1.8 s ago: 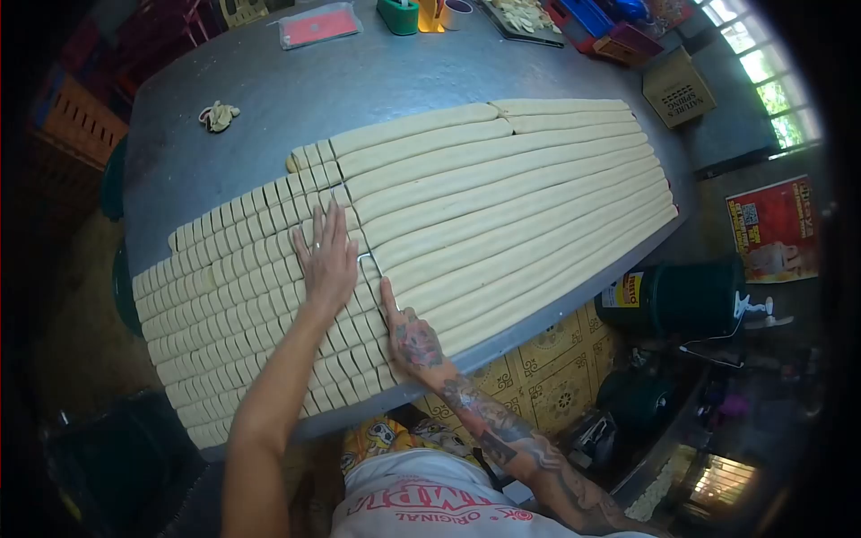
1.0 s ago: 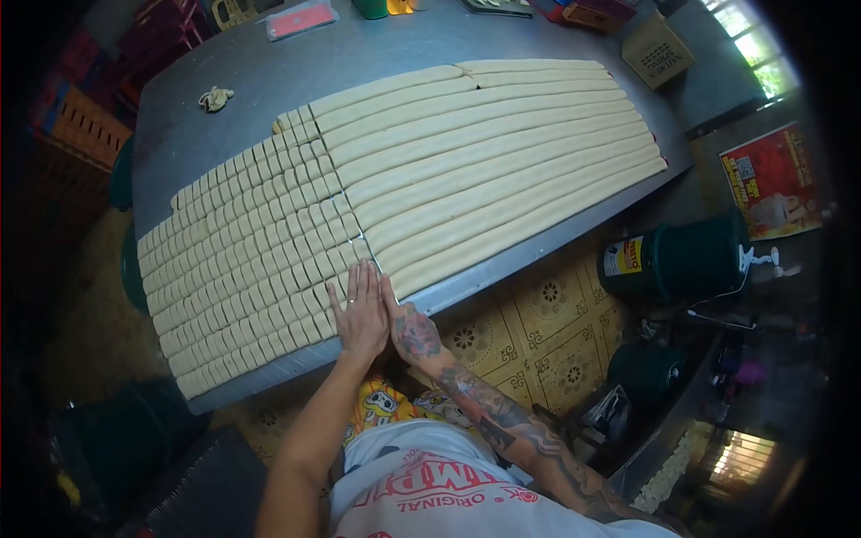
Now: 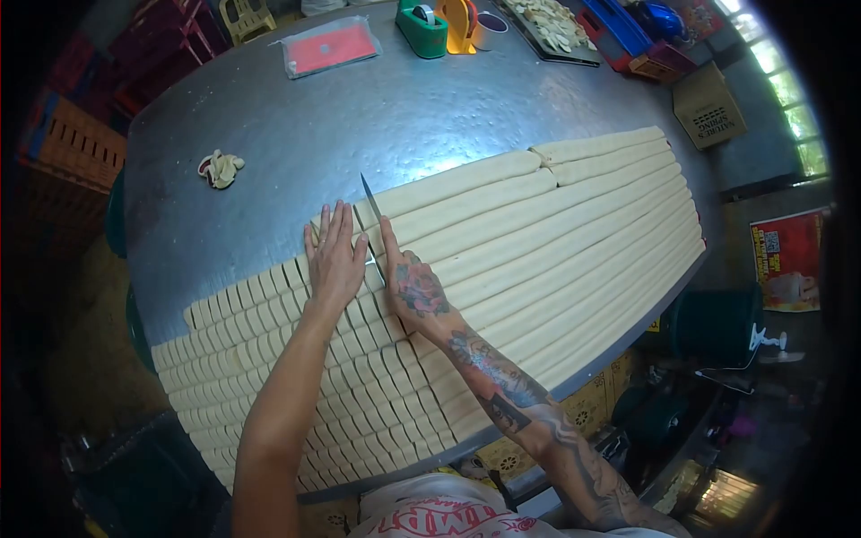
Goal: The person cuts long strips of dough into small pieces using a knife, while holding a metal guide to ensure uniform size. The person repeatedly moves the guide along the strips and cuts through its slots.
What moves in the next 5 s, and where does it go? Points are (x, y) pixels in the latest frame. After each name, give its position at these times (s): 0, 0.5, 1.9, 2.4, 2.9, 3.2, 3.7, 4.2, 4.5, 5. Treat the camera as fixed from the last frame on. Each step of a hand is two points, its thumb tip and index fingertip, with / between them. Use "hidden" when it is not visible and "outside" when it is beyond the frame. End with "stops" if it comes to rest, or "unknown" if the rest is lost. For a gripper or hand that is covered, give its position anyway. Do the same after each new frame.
kitchen knife: (379, 215) (361, 183) (448, 392) (464, 426) (476, 381) (407, 227) (385, 198) (407, 264) (413, 274) (451, 359)
left hand: (361, 235)/(346, 204) (366, 236)/(359, 204) (435, 387)/(425, 356) (456, 433)/(447, 408) (436, 392)/(423, 361) (380, 243)/(362, 211) (379, 229)/(373, 197) (378, 231)/(370, 200) (409, 299)/(399, 262) (442, 372)/(432, 338)
right hand: (395, 274)/(394, 217) (366, 233)/(374, 187) (459, 431)/(459, 395) (474, 462)/(477, 433) (485, 430)/(490, 389) (424, 289)/(426, 232) (393, 254)/(397, 203) (424, 320)/(422, 266) (426, 328)/(427, 276) (462, 400)/(462, 359)

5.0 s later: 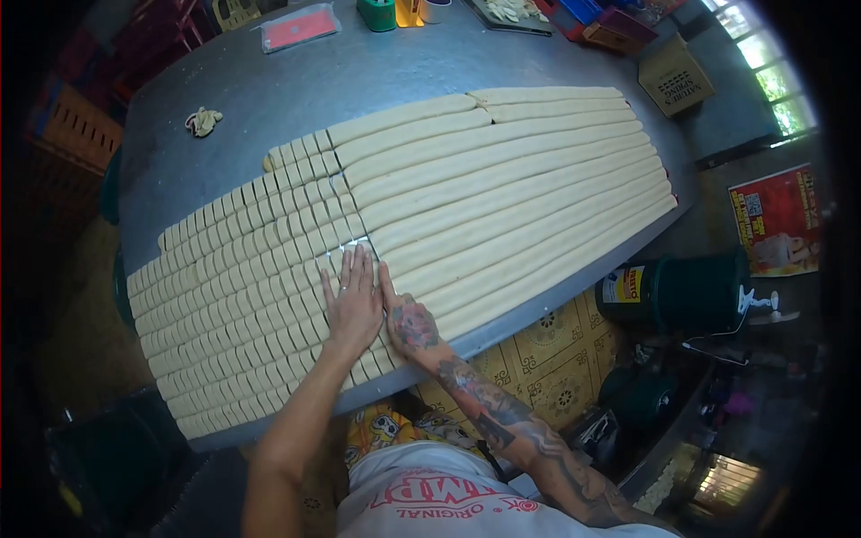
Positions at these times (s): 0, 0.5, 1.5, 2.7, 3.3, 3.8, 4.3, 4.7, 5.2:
kitchen knife: (379, 264) (406, 324) (362, 152) (356, 174) (388, 246) (416, 311) (434, 353) (451, 310) (359, 124)
left hand: (372, 278)/(361, 242) (394, 329)/(381, 294) (333, 162)/(322, 139) (334, 151)/(328, 129) (356, 205)/(346, 173) (385, 271)/(373, 237) (419, 345)/(406, 310) (399, 288)/(384, 253) (342, 151)/(330, 127)
right hand: (394, 311)/(390, 262) (419, 372)/(416, 328) (377, 206)/(378, 156) (369, 222)/(365, 175) (404, 295)/(398, 246) (430, 356)/(426, 311) (444, 400)/(449, 360) (458, 358)/(466, 313) (373, 171)/(373, 127)

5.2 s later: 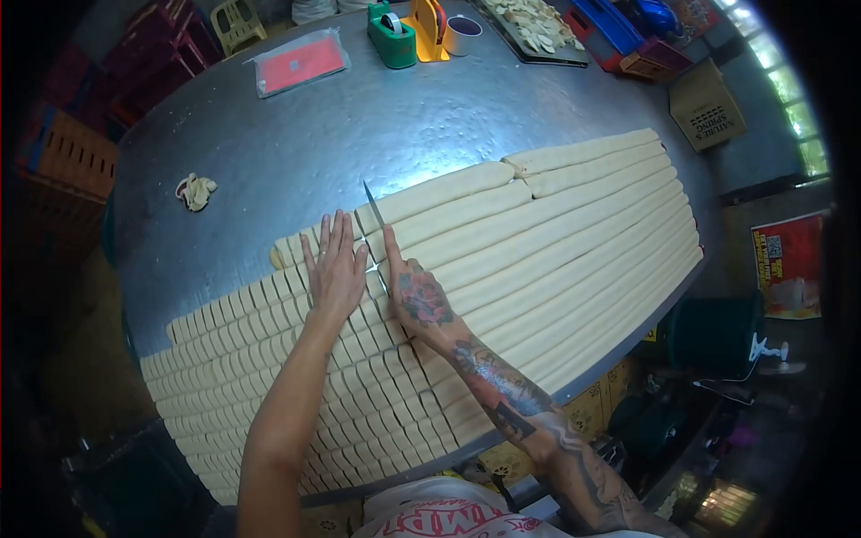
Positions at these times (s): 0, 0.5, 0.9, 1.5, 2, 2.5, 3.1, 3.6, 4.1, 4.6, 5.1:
kitchen knife: (382, 223) (365, 197) (394, 272) (433, 356) (459, 414) (474, 446) (439, 296) (394, 219) (397, 240) (418, 287) (443, 350)
left hand: (362, 248)/(345, 215) (366, 239)/(359, 209) (366, 243)/(356, 213) (396, 313)/(381, 278) (428, 377)/(417, 345) (459, 439)/(452, 413) (395, 295)/(380, 261) (379, 235)/(370, 202) (378, 233)/(371, 206) (411, 304)/(404, 269) (444, 374)/(434, 341)
right hand: (401, 284)/(399, 228) (372, 250)/(378, 197) (412, 328)/(406, 275) (446, 402)/(443, 358) (472, 451)/(470, 416) (486, 478)/(487, 457) (456, 356)/(460, 302) (410, 280)/(410, 224) (410, 292)/(407, 240) (433, 342)/(433, 292) (546, 445)/(537, 425)

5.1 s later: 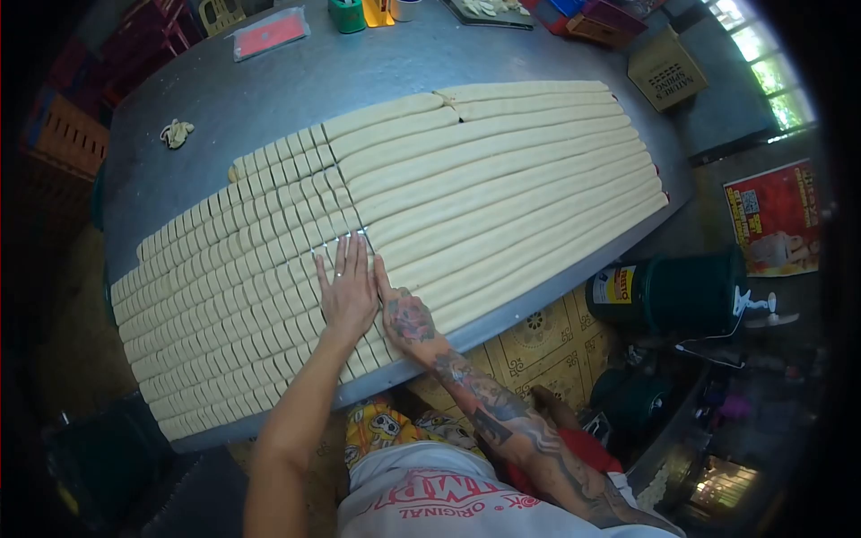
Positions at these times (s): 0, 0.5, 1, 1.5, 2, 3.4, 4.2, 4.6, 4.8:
kitchen knife: (374, 256) (402, 317) (438, 330) (338, 120) (329, 110) (403, 286) (460, 374) (381, 156) (355, 114)
left hand: (370, 271)/(360, 236) (402, 344)/(393, 310) (387, 317)/(376, 284) (325, 144)/(314, 122) (329, 143)/(325, 123) (386, 268)/(376, 233) (413, 335)/(401, 302) (343, 167)/(331, 142) (335, 140)/(325, 118)
right hand: (492, 365)/(482, 346) (454, 383)/(450, 351) (450, 386)/(452, 335) (351, 168)/(350, 121) (334, 149)/(341, 111) (421, 337)/(415, 294) (525, 393)/(545, 362) (395, 212)/(398, 162) (368, 163)/(369, 116)

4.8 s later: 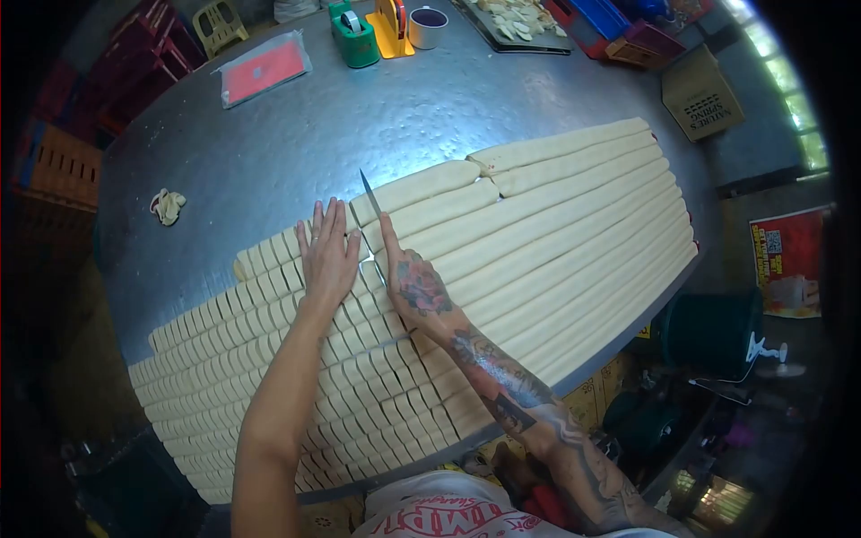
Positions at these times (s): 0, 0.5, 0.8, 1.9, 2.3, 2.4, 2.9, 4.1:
kitchen knife: (378, 211) (362, 196) (377, 234) (451, 392) (463, 416) (469, 427) (479, 377) (399, 240)
left hand: (355, 234)/(339, 203) (362, 231)/(356, 202) (360, 231)/(354, 203) (434, 375)/(422, 342) (459, 431)/(451, 405) (460, 431)/(451, 405) (429, 384)/(416, 351) (378, 229)/(367, 197)
right hand: (398, 276)/(396, 216) (373, 253)/(376, 200) (393, 289)/(388, 236) (464, 428)/(465, 397) (475, 455)/(477, 420) (482, 465)/(483, 433) (491, 427)/(496, 384) (416, 292)/(411, 243)

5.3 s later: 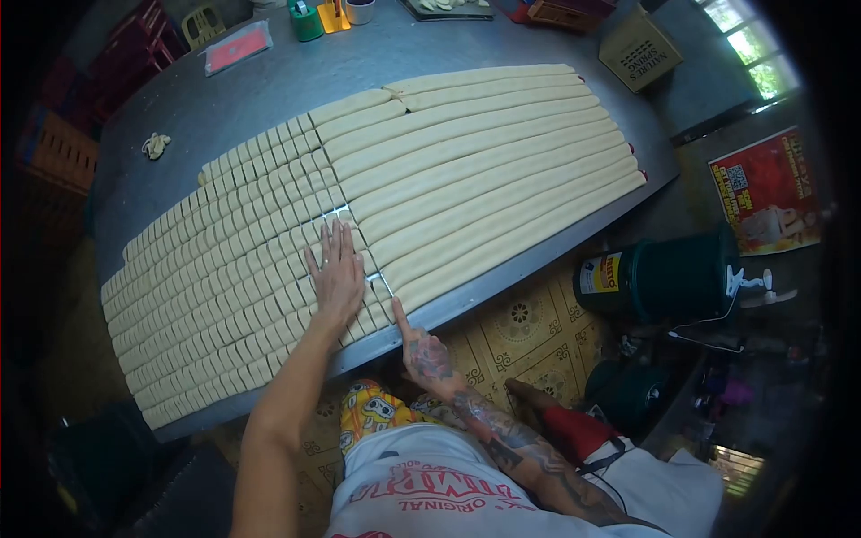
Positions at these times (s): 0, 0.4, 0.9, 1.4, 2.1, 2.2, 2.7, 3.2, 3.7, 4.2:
kitchen knife: (391, 295) (408, 329) (374, 194) (321, 107) (324, 121) (334, 145) (353, 187) (376, 238) (397, 286) (426, 284)
left hand: (361, 259)/(348, 227) (388, 310)/(375, 277) (342, 225)/(331, 197) (313, 130)/(305, 111) (315, 128)/(310, 112) (315, 129)/(310, 112) (339, 182)/(332, 154) (372, 248)/(362, 215) (400, 307)/(387, 273) (388, 287)/(374, 254)
right hand: (410, 343)/(405, 298) (428, 375)/(421, 335) (388, 244)/(388, 198) (331, 148)/(332, 108) (335, 161)/(331, 126) (348, 183)/(342, 145) (369, 234)/(363, 189) (396, 289)/(391, 243) (498, 378)/(491, 369) (440, 332)/(443, 284)

